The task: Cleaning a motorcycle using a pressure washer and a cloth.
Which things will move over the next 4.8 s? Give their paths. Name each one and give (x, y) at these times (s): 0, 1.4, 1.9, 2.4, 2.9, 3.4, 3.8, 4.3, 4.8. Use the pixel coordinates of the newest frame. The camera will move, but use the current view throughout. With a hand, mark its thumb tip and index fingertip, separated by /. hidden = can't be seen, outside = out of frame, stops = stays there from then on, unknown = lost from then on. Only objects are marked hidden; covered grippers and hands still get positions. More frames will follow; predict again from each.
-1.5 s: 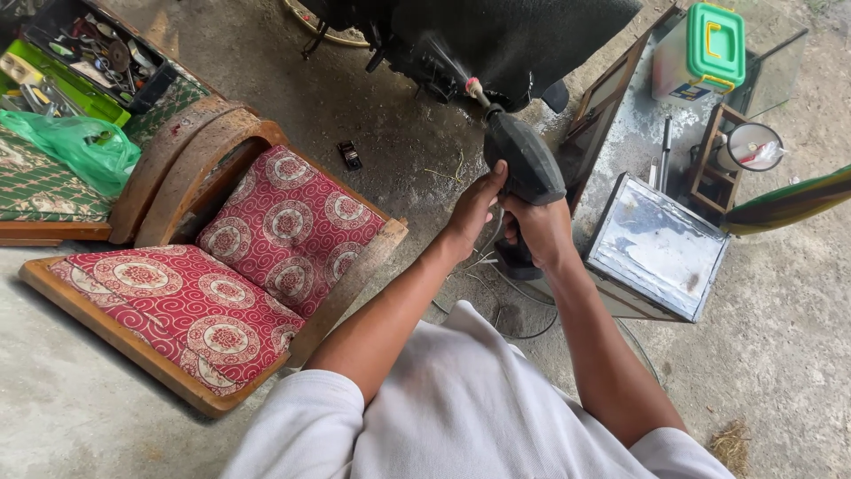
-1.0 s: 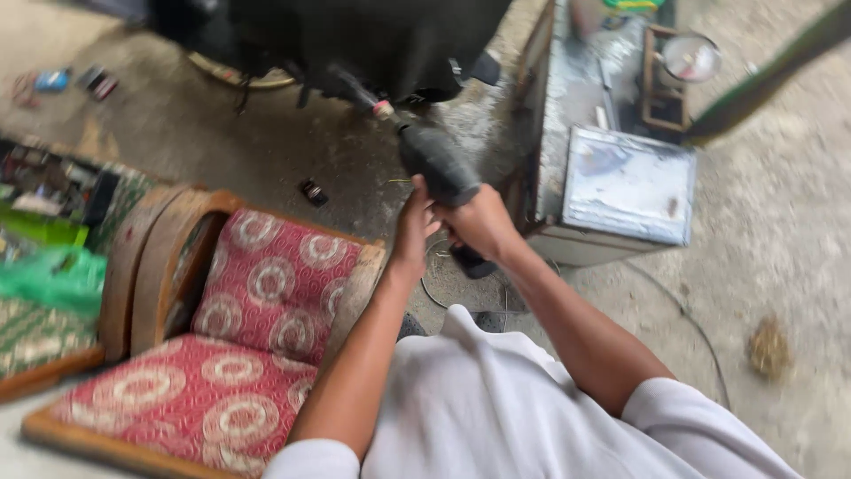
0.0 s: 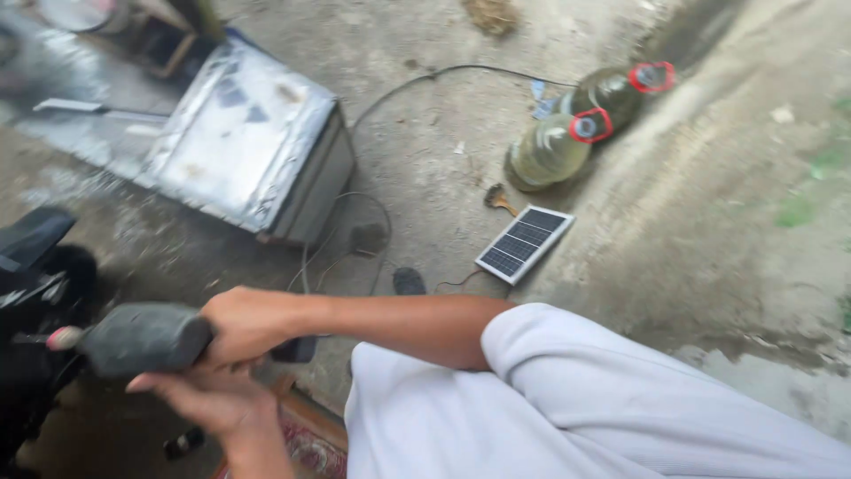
black cordless pressure washer gun: (149, 339) (130, 315) (113, 329) (37, 343) outside outside outside outside outside
right hand: (204, 370)/(218, 362) (180, 353)/(187, 346) (163, 358)/(176, 348) (112, 376)/(125, 381) (50, 368)/(63, 366) (52, 395)/(44, 388) (23, 421)/(19, 418) outside outside

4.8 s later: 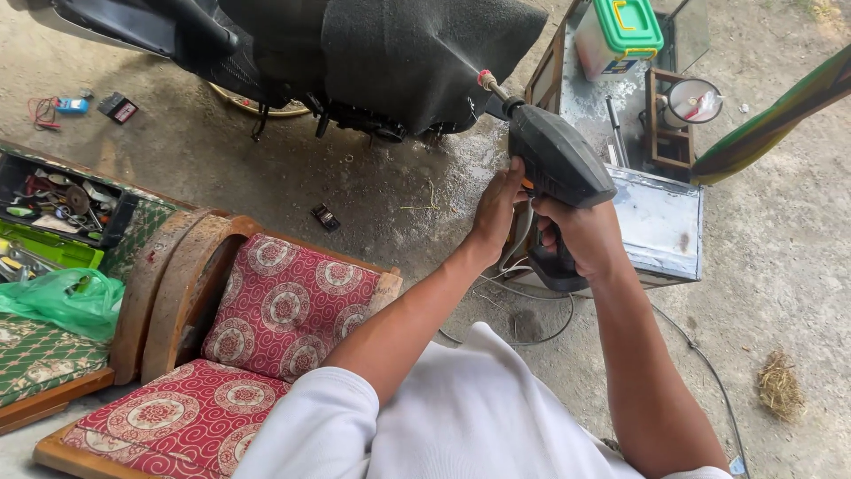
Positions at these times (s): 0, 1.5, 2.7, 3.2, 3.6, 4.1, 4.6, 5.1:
black cordless pressure washer gun: (558, 160) (486, 173) (456, 172) (440, 172) (435, 178) (458, 186) (488, 196) (497, 200)
left hand: (513, 163)/(536, 179) (441, 175)/(473, 181) (415, 180)/(445, 176) (400, 182)/(434, 178) (396, 187)/(427, 181) (420, 188)/(451, 205) (428, 198)/(448, 211) (446, 198)/(462, 215)
right hand: (539, 205)/(539, 202) (479, 215)/(484, 218) (450, 213)/(451, 213) (436, 215)/(440, 216) (431, 218)/(438, 224) (453, 223)/(454, 225) (477, 231)/(481, 240) (482, 235)/(487, 245)

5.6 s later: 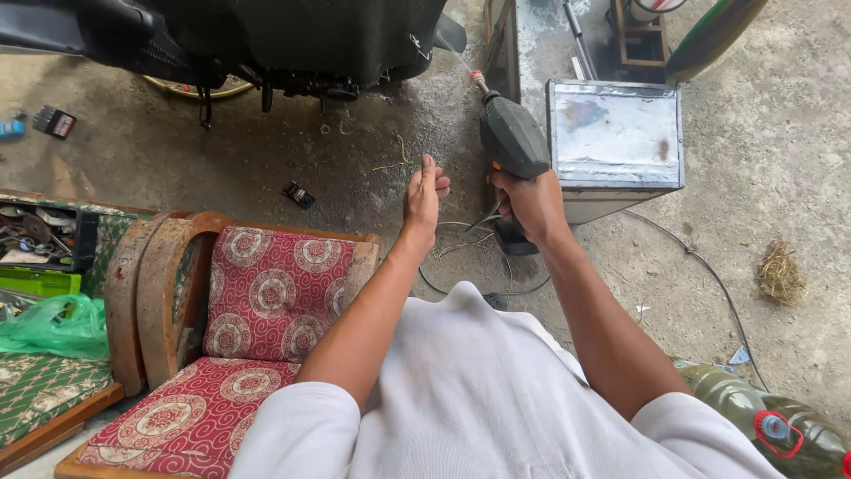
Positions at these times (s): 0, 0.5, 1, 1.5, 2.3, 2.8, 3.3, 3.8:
black cordless pressure washer gun: (513, 138) (550, 122) (591, 108) (532, 50) (472, 29) (498, 26) (560, 42) (545, 63)
dark grey cloth mat: (339, 33) (339, 33) (339, 33) (339, 33) (335, 8) outside outside outside
left hand: (423, 160)/(441, 170) (442, 154)/(447, 161) (425, 135)/(420, 144) (390, 54)/(385, 69) (345, 38)/(328, 34) (405, 35)/(378, 29) (407, 53)/(396, 50) (336, 52)/(338, 44)
right hand: (495, 177)/(497, 178) (532, 160)/(531, 160) (570, 147)/(566, 140) (518, 101)/(517, 100) (457, 59)/(468, 69) (478, 56)/(483, 65) (536, 74)/(535, 72) (523, 91)/(524, 90)

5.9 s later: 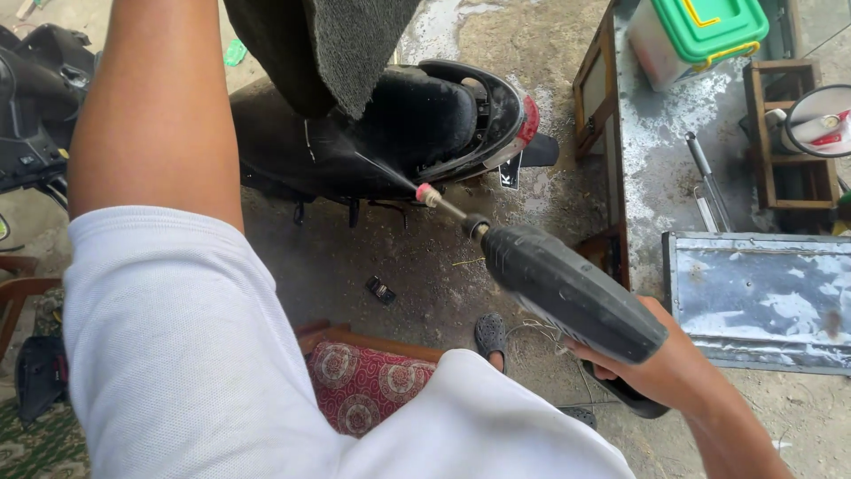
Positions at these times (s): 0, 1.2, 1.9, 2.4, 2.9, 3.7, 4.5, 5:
black cordless pressure washer gun: (569, 293) (668, 325) (679, 292) (639, 284) (648, 278) (644, 268) (634, 270) (644, 279)
dark grey cloth mat: (326, 51) (404, 36) (393, 42) (417, 98) (418, 106) (418, 120) (391, 125) (398, 123)
left hand: outside (322, 14)/(311, 10) outside (453, 107)/(393, 69) unknown
right hand: (563, 339)/(576, 335) (631, 372)/(635, 357) (637, 335)/(640, 319) (603, 327)/(605, 312) (609, 322)/(611, 308) (607, 312)/(609, 299) (603, 312)/(605, 301) (607, 322)/(610, 309)

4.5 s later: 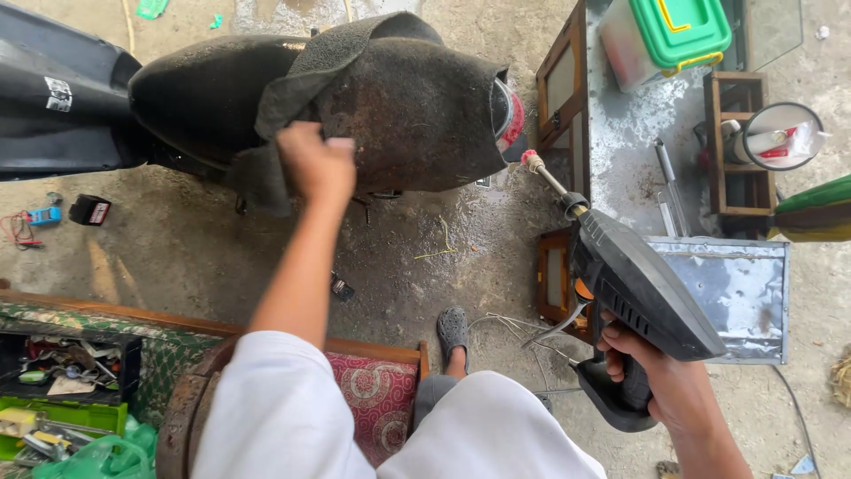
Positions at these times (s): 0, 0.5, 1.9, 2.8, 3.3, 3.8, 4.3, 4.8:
black cordless pressure washer gun: (642, 289) (651, 299) (602, 261) (585, 217) (652, 253) (686, 289) (688, 286) (664, 302)
dark grey cloth mat: (386, 113) (389, 109) (426, 145) (414, 122) (402, 109) (402, 104) (407, 112) (393, 120)
left hand: (327, 138)/(307, 131) (495, 142)/(473, 154) (303, 159)/(282, 134) (278, 78)/(275, 98) (425, 98)/(391, 60) (520, 156)/(516, 111) (543, 120)/(535, 63) (402, 174)/(388, 162)
right hand: (610, 330)/(610, 317) (614, 340)/(615, 325) (570, 299)/(575, 292) (558, 256)/(557, 253) (609, 296)/(607, 276) (636, 324)/(639, 300) (643, 328)/(643, 302) (625, 344)/(628, 342)

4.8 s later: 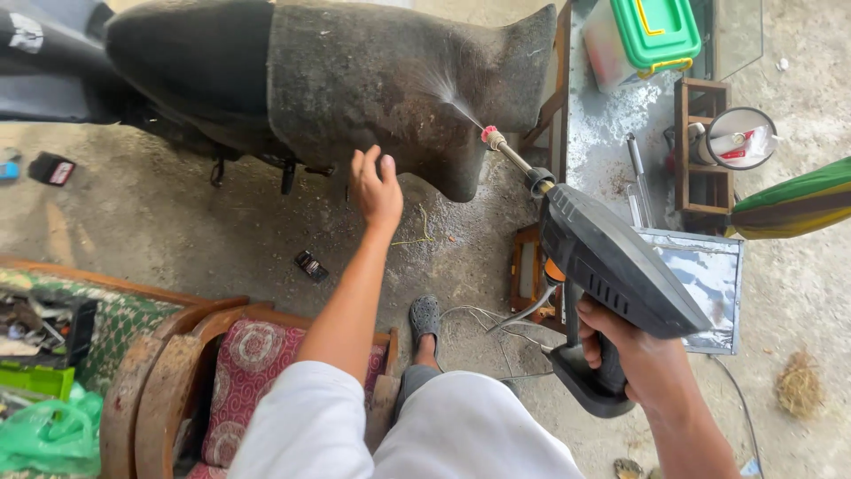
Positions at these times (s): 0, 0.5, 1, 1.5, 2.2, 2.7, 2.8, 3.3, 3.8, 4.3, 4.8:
black cordless pressure washer gun: (618, 266) (644, 299) (646, 328) (611, 339) (621, 347) (627, 342) (628, 343) (597, 334) (580, 329) (559, 336) (602, 342)
left hand: (387, 157)/(374, 147) (428, 216)/(416, 206) (466, 220)/(454, 211) (457, 237)/(452, 226) (468, 238)/(461, 226) (474, 250)/(464, 234) (474, 252)/(465, 236) (480, 264)/(466, 244) (480, 262)/(467, 246) (480, 265)/(469, 248) (496, 265)/(484, 249)
right hand: (582, 306)/(585, 306) (608, 347)/(607, 345) (603, 371)/(603, 367) (569, 379)/(568, 372) (578, 384)/(579, 378) (585, 381)/(583, 372) (587, 382)/(585, 374) (567, 375)/(566, 368) (556, 371)/(555, 369) (540, 374)/(539, 370) (568, 377)/(569, 374)

